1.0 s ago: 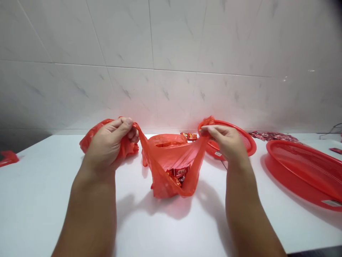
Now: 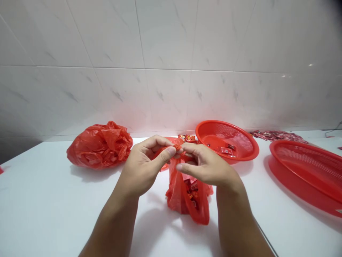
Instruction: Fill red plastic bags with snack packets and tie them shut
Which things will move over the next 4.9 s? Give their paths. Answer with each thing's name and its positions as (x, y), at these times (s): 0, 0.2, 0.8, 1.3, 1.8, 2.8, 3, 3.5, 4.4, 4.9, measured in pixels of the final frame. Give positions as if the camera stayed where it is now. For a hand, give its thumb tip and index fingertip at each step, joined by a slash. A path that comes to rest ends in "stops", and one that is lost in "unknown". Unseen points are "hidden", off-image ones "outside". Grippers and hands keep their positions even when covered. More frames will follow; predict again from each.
red plastic bag of snacks: (187, 191) (188, 192) (192, 187) (186, 193) (178, 205) (181, 203) (178, 193) (172, 195) (173, 200) (169, 192)
left hand: (180, 149)/(176, 151) (183, 153)/(181, 153) (182, 172)/(171, 182) (187, 160)/(189, 161) (172, 154)/(166, 168) (170, 200)/(174, 204) (169, 181)/(164, 190) (167, 184)/(161, 190) (163, 195)/(160, 199) (158, 189)/(165, 178)
right hand: (175, 166)/(171, 162) (171, 165)/(178, 170) (182, 149)/(185, 162) (197, 163)/(183, 165) (182, 168)/(177, 172) (203, 184)/(195, 189) (195, 162)/(194, 178) (183, 184)/(181, 187) (182, 191)/(188, 192) (178, 194)/(178, 193)

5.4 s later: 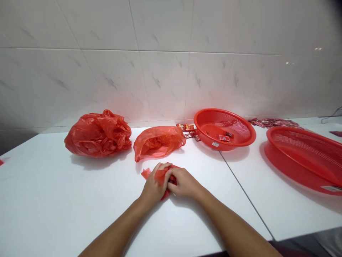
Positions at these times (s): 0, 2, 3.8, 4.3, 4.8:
red plastic bag holding spare bags: (159, 142) (159, 142) hidden (161, 148) (157, 128)
right hand: (169, 185)/(166, 182) (179, 174)/(175, 160) (176, 169)/(174, 155) (180, 161)/(185, 147) (180, 158)/(178, 150)

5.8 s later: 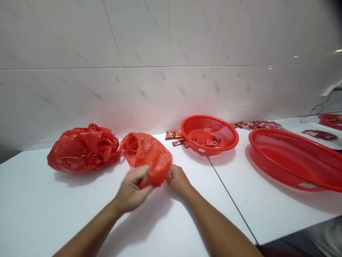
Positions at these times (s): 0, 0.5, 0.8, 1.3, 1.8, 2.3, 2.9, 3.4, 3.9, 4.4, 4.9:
thin red plastic bag: (158, 168) (163, 179) (160, 175) (159, 182) (158, 171) (155, 179) (161, 177) (176, 177) (167, 179) (168, 181) (168, 187)
left hand: (146, 177)/(136, 187) (146, 190)/(152, 190) (141, 190)/(146, 178) (147, 191)/(148, 171) (134, 173)/(133, 168) (103, 176)/(96, 173) (144, 196)/(151, 172) (155, 197)/(164, 180) (150, 191)/(152, 191) (145, 200)/(158, 182) (157, 193)/(162, 188)
right hand: (164, 175)/(160, 173) (170, 165)/(168, 170) (178, 162)/(177, 167) (173, 167)/(168, 167) (190, 155)/(190, 153) (185, 157)/(186, 161) (192, 155)/(191, 153) (167, 183)/(163, 182) (172, 182)/(175, 173) (178, 188)/(178, 180) (181, 201)/(171, 180)

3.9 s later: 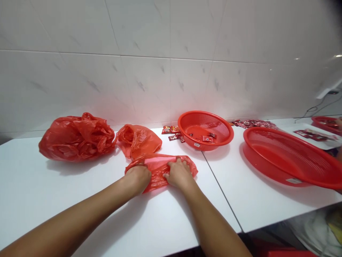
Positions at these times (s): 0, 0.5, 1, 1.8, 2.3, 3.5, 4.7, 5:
thin red plastic bag: (160, 171) (161, 174) (161, 179) (160, 181) (156, 183) (145, 185) (150, 175) (151, 171)
round red plastic basket: (206, 130) (206, 130) (206, 130) (205, 130) (183, 122) (146, 127) (175, 115) (182, 113)
bunch of red snack packets: (208, 137) (208, 137) (208, 137) (205, 138) (183, 139) (148, 151) (146, 170) (146, 170)
left hand: (143, 182)/(145, 182) (138, 190)/(152, 174) (150, 184)/(155, 180) (141, 185)/(152, 177) (144, 184)/(149, 177) (141, 181)/(138, 171) (139, 189)/(140, 183) (138, 183)/(136, 187)
right hand: (165, 175)/(169, 166) (171, 180)/(172, 173) (173, 192)/(165, 173) (208, 145)/(207, 145) (197, 148)/(195, 147) (176, 156)/(171, 156) unknown

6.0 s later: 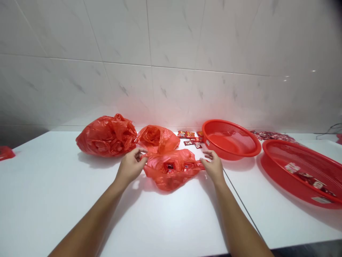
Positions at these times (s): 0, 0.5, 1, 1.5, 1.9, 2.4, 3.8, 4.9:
thin red plastic bag: (172, 171) (169, 166) (172, 152) (179, 151) (180, 165) (184, 168) (177, 161) (181, 168)
left hand: (148, 157)/(148, 154) (161, 134)/(161, 130) (145, 121)/(139, 110) (157, 129)/(159, 120) (177, 142)/(180, 133) (179, 149)/(180, 146) (183, 139)/(185, 136) (192, 143)/(192, 136)
right hand: (201, 158)/(204, 153) (198, 158)/(201, 152) (219, 137)/(216, 143) (208, 125)/(201, 114) (172, 157)/(173, 130) (176, 140)/(176, 158) (186, 141)/(175, 144) (192, 141)/(192, 154)

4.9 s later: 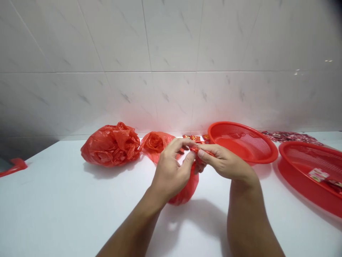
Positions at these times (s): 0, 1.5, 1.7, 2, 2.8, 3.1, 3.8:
red plastic bag holding spare bags: (157, 144) (169, 150) stops
right hand: (197, 153)/(198, 167) (188, 152)/(187, 155) (186, 153)/(189, 149) (183, 158)/(185, 146) (186, 152)/(186, 146) (189, 151)/(186, 148) (198, 164)/(195, 165)

